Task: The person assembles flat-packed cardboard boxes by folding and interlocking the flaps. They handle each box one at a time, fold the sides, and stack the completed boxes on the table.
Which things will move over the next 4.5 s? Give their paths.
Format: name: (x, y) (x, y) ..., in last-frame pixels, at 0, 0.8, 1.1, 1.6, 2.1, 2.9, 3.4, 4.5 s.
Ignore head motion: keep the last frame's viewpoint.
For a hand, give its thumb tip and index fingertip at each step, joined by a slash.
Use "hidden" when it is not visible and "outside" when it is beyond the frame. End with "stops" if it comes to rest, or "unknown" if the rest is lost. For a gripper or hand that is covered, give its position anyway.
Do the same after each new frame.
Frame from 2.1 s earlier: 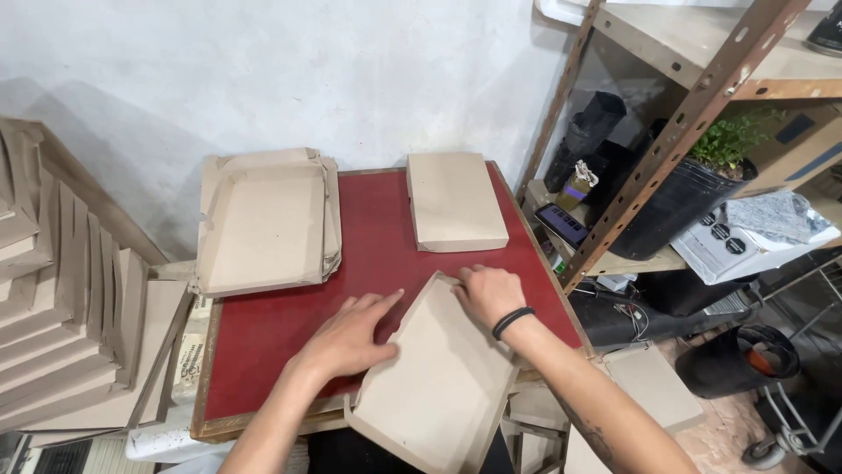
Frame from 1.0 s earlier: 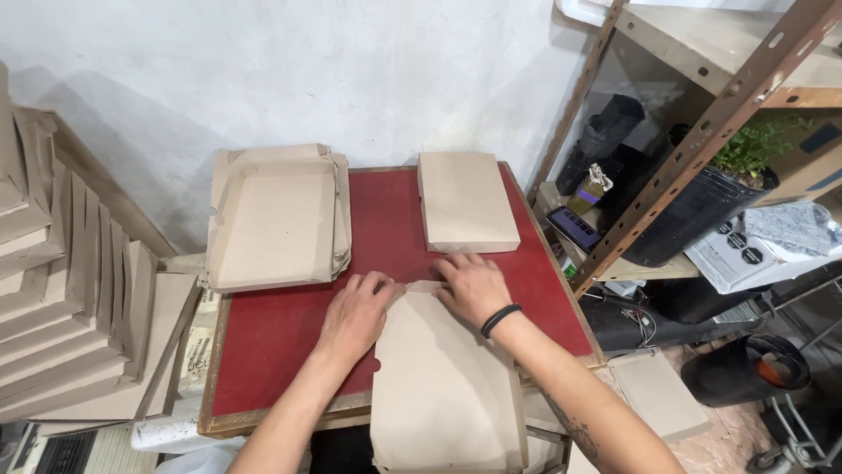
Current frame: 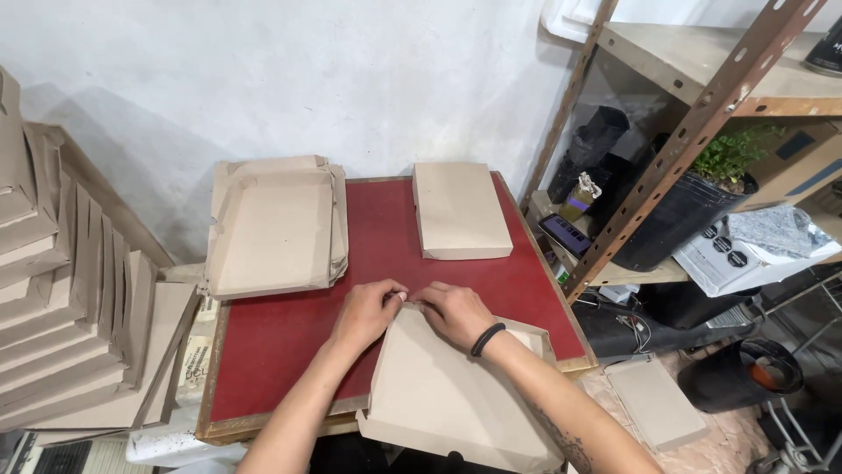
brown cardboard box half: (458, 392) (447, 367) (424, 351) (425, 409) (425, 404) (447, 392) (444, 370) (429, 373)
brown cardboard box half: (274, 233) (274, 233) (274, 233) (274, 233) (274, 233) (274, 233) (274, 233) (307, 245)
left hand: (399, 297)/(407, 291) (378, 323)/(386, 319) (356, 346)/(347, 335) (401, 299)/(407, 278) (400, 290)/(405, 286) (387, 308)/(393, 292) (431, 332)/(421, 297) (365, 325)/(369, 306)
right hand: (422, 306)/(420, 305) (422, 300)/(430, 287) (471, 295)/(472, 267) (435, 301)/(431, 290) (423, 302)/(417, 300) (434, 327)/(429, 304) (432, 319)/(431, 293) (421, 316)/(417, 296)

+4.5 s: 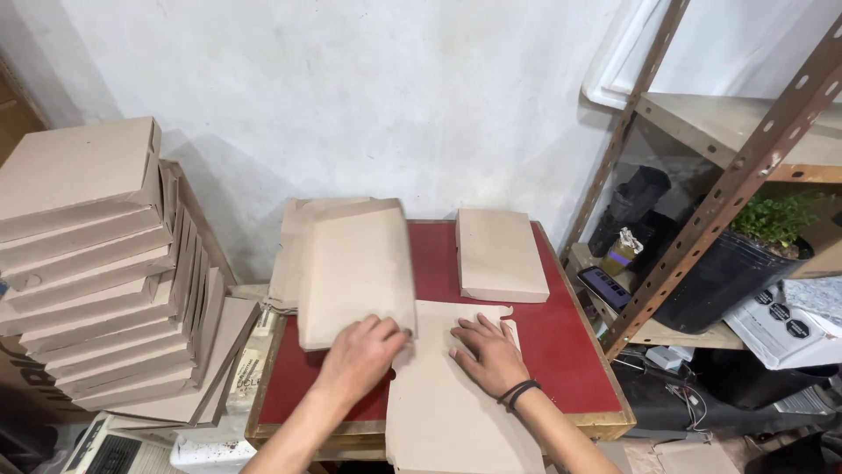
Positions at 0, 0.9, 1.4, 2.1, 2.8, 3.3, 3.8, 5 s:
brown cardboard box half: (458, 395) (503, 451) stops
brown cardboard box half: (357, 273) (461, 388) (470, 394) (470, 396) (455, 398) (457, 414) (462, 427) (471, 427)
left hand: (400, 352)/(405, 335) (431, 312)/(434, 288) (430, 314)/(436, 307) (423, 309)/(426, 310) (433, 342)/(439, 319) (422, 366)/(431, 324) (432, 323)/(437, 321) (412, 370)/(432, 329)
right hand: (454, 351)/(451, 332) (473, 320)/(464, 299) (456, 317)/(454, 314) (455, 323)/(453, 320) (471, 336)/(472, 328) (470, 335)/(469, 314) (457, 336)/(449, 332) (477, 347)/(482, 338)

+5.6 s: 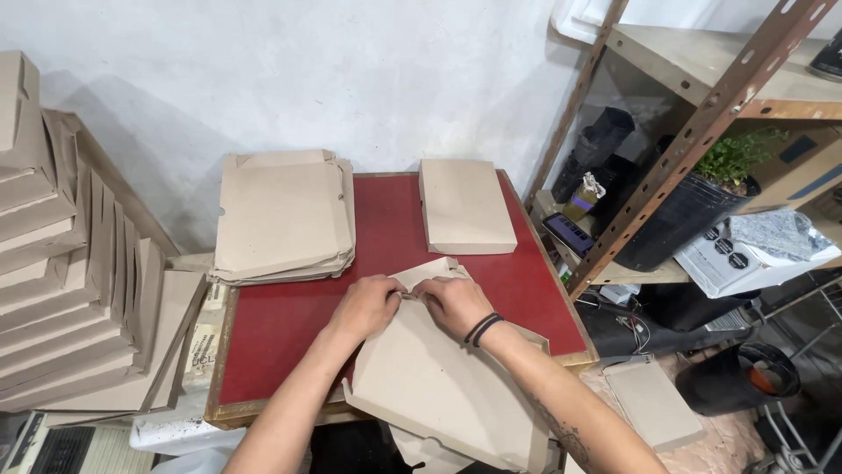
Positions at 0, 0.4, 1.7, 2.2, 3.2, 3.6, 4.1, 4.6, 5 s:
brown cardboard box half: (434, 450) (434, 450) (434, 450) (434, 450) (434, 450) (434, 450) (370, 412) (409, 381) (408, 382)
brown cardboard box half: (450, 382) (445, 382) (432, 359) (408, 380) (427, 388) (425, 387) (446, 347) (432, 350) (428, 352)
left hand: (396, 295)/(404, 292) (398, 294)/(402, 293) (350, 336)/(356, 288) (399, 335)/(404, 292) (404, 292)/(403, 280) (385, 317)/(377, 304) (366, 302)/(364, 309) (390, 309)/(388, 302) (381, 306)/(384, 293)
right hand: (428, 298)/(419, 293) (421, 304)/(413, 302) (476, 303)/(479, 271) (454, 299)/(453, 280) (435, 291)/(432, 289) (435, 293)/(436, 286) (487, 261)/(496, 264) (471, 270)/(476, 271) (473, 279)/(477, 267)

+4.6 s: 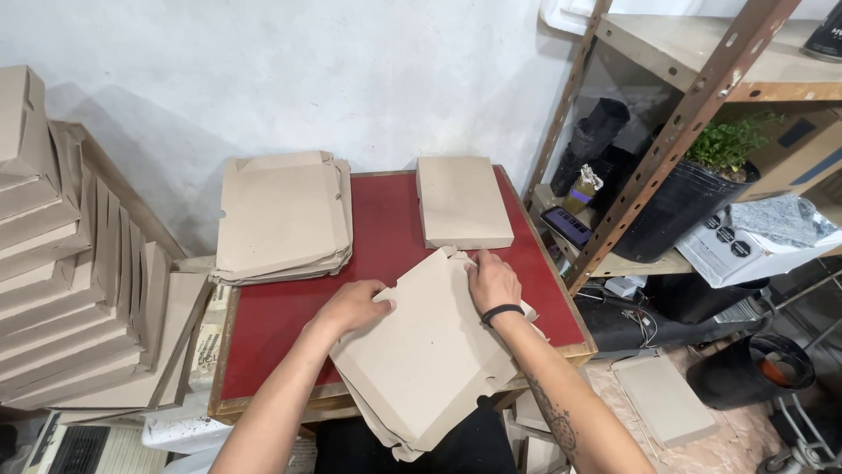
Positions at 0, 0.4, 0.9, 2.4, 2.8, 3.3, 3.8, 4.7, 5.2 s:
brown cardboard box half: (408, 375) (397, 389) (426, 321) (195, 186) hidden hidden hidden hidden hidden
brown cardboard box half: (432, 345) (421, 356) (423, 303) (192, 172) (223, 186) (219, 181) (274, 189) stops
brown cardboard box top half: (463, 201) (463, 201) (463, 201) (463, 201) (463, 201) (463, 201) (470, 200) (420, 226) (427, 215)
left hand: (389, 305)/(387, 299) (381, 302)/(383, 290) (375, 287)/(364, 262) (232, 252)/(215, 226) (240, 260)/(218, 244) (252, 261)/(226, 250) (262, 274)/(245, 257) (442, 296)/(431, 256) (442, 284)/(416, 250)
right hand: (470, 265)/(474, 266) (472, 274)/(476, 262) (479, 248)/(490, 233) (357, 231)/(354, 224) (350, 242)/(355, 228) (338, 267)/(338, 258) (465, 249)/(468, 231) (469, 279)/(467, 256) (442, 286)/(449, 247)

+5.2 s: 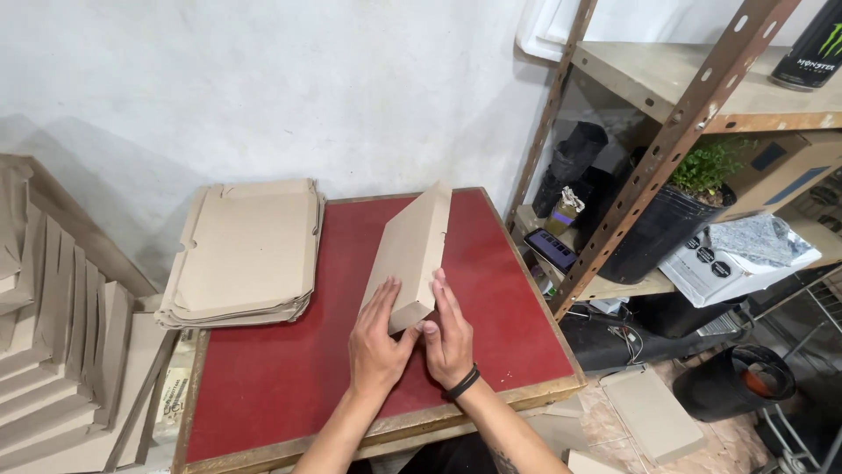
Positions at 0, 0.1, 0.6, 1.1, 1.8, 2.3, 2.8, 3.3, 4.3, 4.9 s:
brown cardboard box top half: (409, 257) (408, 254) (405, 249) (425, 248) (415, 252) (379, 230) (291, 263) (259, 259) stops
brown cardboard box bottom half: hidden hidden hidden hidden (445, 292) (430, 273) (434, 280) (453, 297) (441, 359) (430, 371)
left hand: (428, 319)/(400, 283) (423, 316)/(395, 281) (404, 309)/(385, 279) (412, 307)/(401, 276) (415, 306)/(403, 275) (357, 280)/(342, 261) (231, 283)/(154, 272) (343, 323)/(338, 297) (383, 302)/(388, 285) (377, 318)/(365, 290)
right hand: (428, 323)/(434, 280) (421, 321)/(429, 274) (397, 301)/(403, 265) (431, 301)/(438, 278) (437, 313)/(453, 297) (488, 305)/(486, 284) (498, 309)/(491, 289) (529, 324)/(518, 304) (505, 320)/(493, 309) (487, 310)/(485, 303)

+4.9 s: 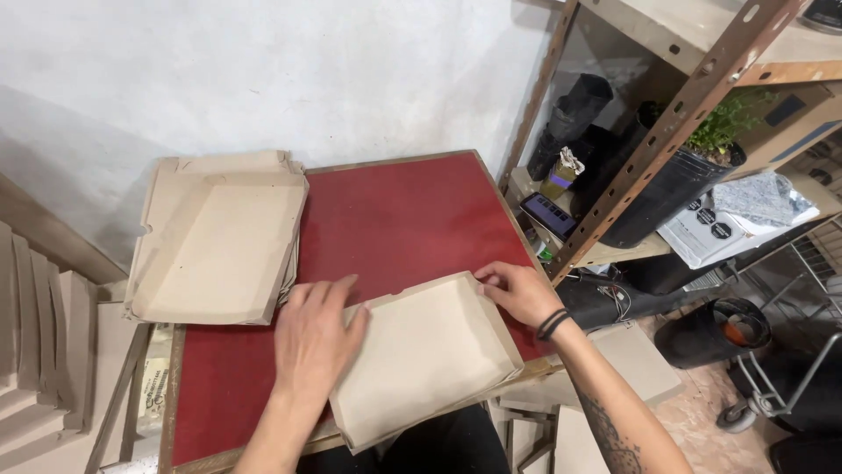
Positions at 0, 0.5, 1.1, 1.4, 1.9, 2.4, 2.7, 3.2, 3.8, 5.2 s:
brown cardboard box bottom half: (424, 355) (437, 389) (421, 390) (418, 392) (425, 386) (433, 371) (444, 370) (441, 369) (431, 354) (426, 385)
left hand: (365, 306)/(350, 275) (397, 290)/(404, 286) (399, 285)/(396, 284) (397, 282)/(390, 286) (373, 298)/(377, 259) (389, 322)/(396, 271) (388, 282)/(397, 276) (387, 280)/(388, 277) (341, 312)/(356, 268) (372, 289)/(382, 257)
right hand: (481, 287)/(478, 280) (426, 280)/(425, 282) (415, 284)/(419, 286) (410, 288)/(415, 289) (413, 291)/(413, 274) (437, 299)/(428, 274) (423, 290)/(410, 277) (414, 291)/(405, 287) (447, 290)/(434, 254) (420, 291)/(409, 274)

